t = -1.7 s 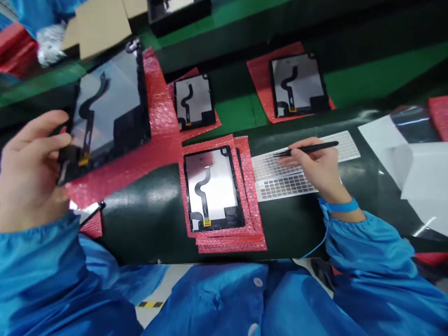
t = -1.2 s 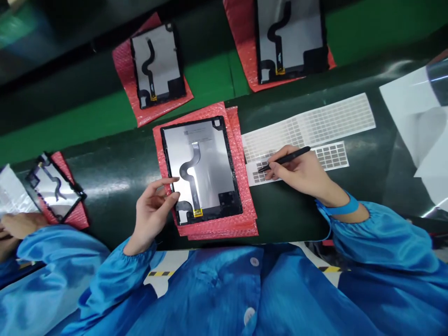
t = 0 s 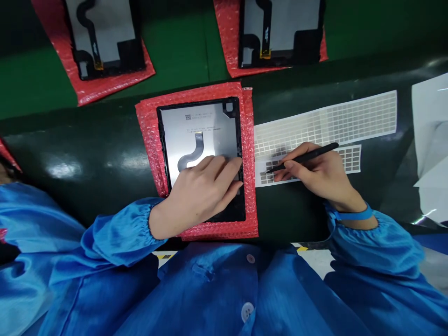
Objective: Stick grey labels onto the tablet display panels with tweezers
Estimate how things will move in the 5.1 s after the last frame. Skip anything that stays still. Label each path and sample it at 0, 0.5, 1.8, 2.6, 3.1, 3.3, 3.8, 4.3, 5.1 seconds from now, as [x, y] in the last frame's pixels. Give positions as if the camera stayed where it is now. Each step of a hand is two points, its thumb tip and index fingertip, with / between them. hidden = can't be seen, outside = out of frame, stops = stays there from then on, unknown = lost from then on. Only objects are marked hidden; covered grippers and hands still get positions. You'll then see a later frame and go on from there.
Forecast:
black tweezers: [305, 157] [289, 120] [313, 116] [296, 122] [309, 108] [250, 100] [180, 115] [183, 114] [246, 111]
small grey label: [264, 174] [242, 146] hidden hidden [238, 150] hidden hidden hidden hidden
small grey label: hidden hidden hidden [259, 145] [266, 141] [214, 143] [177, 145] stops
left hand: [238, 181]/[239, 161] [239, 183]/[240, 160] [239, 181]/[239, 150] [239, 182]/[239, 149] [240, 189]/[241, 154] [224, 200]/[222, 160] [189, 179]/[213, 157] [192, 173]/[214, 160] [168, 167]/[166, 171]
right hand: [281, 163]/[284, 162] [268, 125]/[273, 125] [282, 120]/[287, 122] [266, 135]/[275, 131] [284, 112]/[294, 114] [224, 114]/[231, 113] [167, 123]/[175, 124] [169, 122]/[177, 123] [220, 111]/[232, 113]

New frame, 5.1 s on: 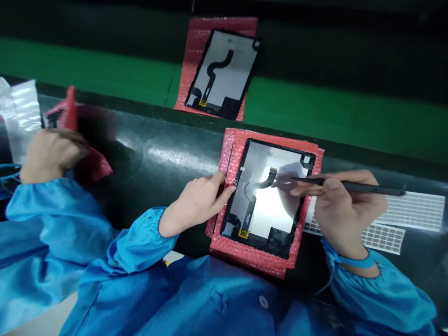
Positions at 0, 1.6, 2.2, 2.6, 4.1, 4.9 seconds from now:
black tweezers: [346, 186] hidden [380, 199] [390, 203] [370, 230] [347, 199]
tablet display panel on red bubble wrap: [267, 197] [307, 60] [292, 54] stops
tablet display panel on red bubble wrap: [224, 73] [224, 73] [180, 64] [181, 42] [269, 195] [269, 195]
small grey label: hidden hidden hidden hidden [318, 227] [295, 202]
left hand: [229, 186]/[220, 187] [277, 44]/[273, 6] [156, 54]/[153, 60] [155, 27]/[143, 32] [288, 241]/[295, 217] [290, 237]/[298, 209]

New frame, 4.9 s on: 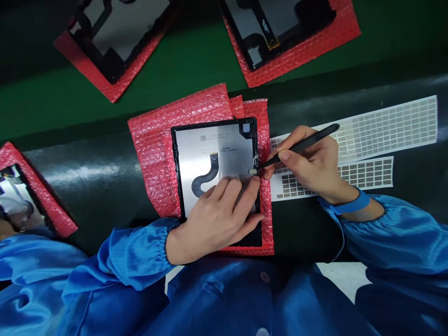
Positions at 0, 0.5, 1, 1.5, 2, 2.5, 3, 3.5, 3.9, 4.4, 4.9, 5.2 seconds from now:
black tweezers: [300, 147] [300, 147] [345, 119] [323, 141] [323, 139] [324, 133] [234, 131] [198, 140] [199, 140] [205, 139] [318, 124] [347, 130]
tablet display panel on red bubble wrap: [217, 181] [217, 181] [217, 181] [217, 181] [217, 181] [217, 181] [217, 181] [217, 181] [217, 181] [217, 181] [217, 181] [209, 194]
small grey label: hidden hidden hidden hidden [276, 159] [277, 161] [207, 164] [189, 165] [190, 165] [191, 164] [187, 164] hidden
left hand: [259, 212]/[258, 178] [260, 211]/[256, 174] [261, 212]/[254, 171] [261, 213]/[252, 173] [261, 213]/[249, 181] [262, 211]/[250, 181] [224, 214]/[227, 177] [207, 206]/[223, 176] [207, 204]/[223, 179] [209, 199]/[219, 182] [177, 179]/[162, 181] [169, 181]/[164, 189]
right hand: [277, 153]/[281, 152] [275, 155]/[279, 153] [304, 128]/[314, 128] [290, 153]/[296, 148] [290, 150]/[297, 145] [296, 144]/[304, 141] [215, 143]/[217, 140] [189, 148]/[187, 146] [188, 149]/[190, 146] [189, 146]/[195, 146] [292, 128]/[299, 121] [322, 129]/[327, 120]

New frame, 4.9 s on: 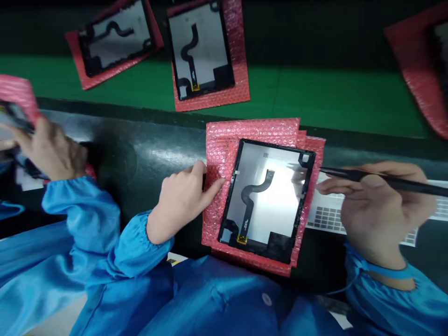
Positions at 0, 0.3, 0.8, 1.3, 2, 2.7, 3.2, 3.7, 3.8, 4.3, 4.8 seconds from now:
black tweezers: [382, 180] [391, 189] [426, 198] [421, 192] [410, 191] [404, 195] [403, 195] [447, 199] outside [367, 227] [352, 226]
tablet display panel on red bubble wrap: [266, 200] [266, 205] [341, 100] [222, 87] stops
tablet display panel on red bubble wrap: [200, 51] [200, 51] [200, 51] [164, 24] [192, 58] [266, 199] [261, 199] [261, 199] [261, 199] hidden hidden
tablet display panel on red bubble wrap: [441, 56] [441, 56] [441, 56] [441, 56] [441, 56] [441, 56] [365, 72] [360, 85] [323, 138] [248, 197] [252, 196]
left hand: [224, 183]/[207, 180] [228, 185]/[219, 190] [285, 87]/[274, 61] [172, 12]/[165, 16] [147, 91]/[117, 42] [251, 139]/[237, 136] [335, 54]/[319, 58] [323, 63]/[298, 59] [281, 130]/[251, 100] [227, 204]/[206, 180] [268, 242]/[288, 216]
right hand: [355, 176]/[363, 173] [370, 182]/[372, 175] [397, 185]/[406, 177] [394, 180]/[399, 175] [394, 178]/[390, 173] [398, 182]/[376, 177] [406, 185]/[378, 179] [437, 186]/[429, 179] outside/[439, 179] [335, 223]/[340, 222] [324, 226]/[329, 222]

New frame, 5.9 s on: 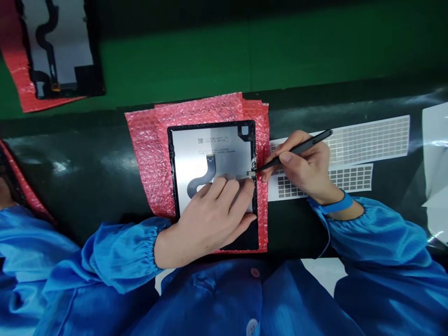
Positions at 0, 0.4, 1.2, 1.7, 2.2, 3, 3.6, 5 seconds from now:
black tweezers: [295, 150] [293, 151] [295, 150] [296, 149] [347, 151] [316, 156] [316, 152] [197, 144]
small grey label: hidden hidden hidden hidden hidden [273, 164] [273, 166] [171, 166]
left hand: [252, 212]/[251, 179] [253, 214]/[251, 180] [251, 212]/[251, 183] [251, 212]/[255, 177] [249, 212]/[254, 175] [248, 210]/[253, 174] [251, 210]/[254, 172] [204, 204]/[222, 188]
right hand: [279, 154]/[279, 155] [276, 155]/[278, 156] [278, 157]/[278, 156] [277, 155]/[277, 155] [317, 155]/[319, 148] [291, 160]/[293, 157] [292, 153]/[297, 154] [180, 146]/[189, 149]

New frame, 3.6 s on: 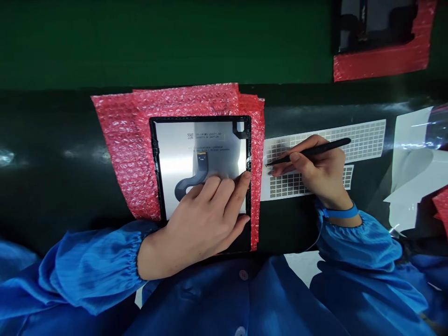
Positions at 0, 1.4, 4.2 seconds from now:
black tweezers: [309, 152] [186, 141] [367, 144]
tablet display panel on red bubble wrap: [374, 23] [374, 23] outside
small grey label: [266, 165] [153, 165] hidden
left hand: [243, 211]/[248, 172] [193, 208]/[213, 189] outside
right hand: [286, 152]/[290, 153] [165, 143]/[175, 146] [349, 136]/[338, 136]

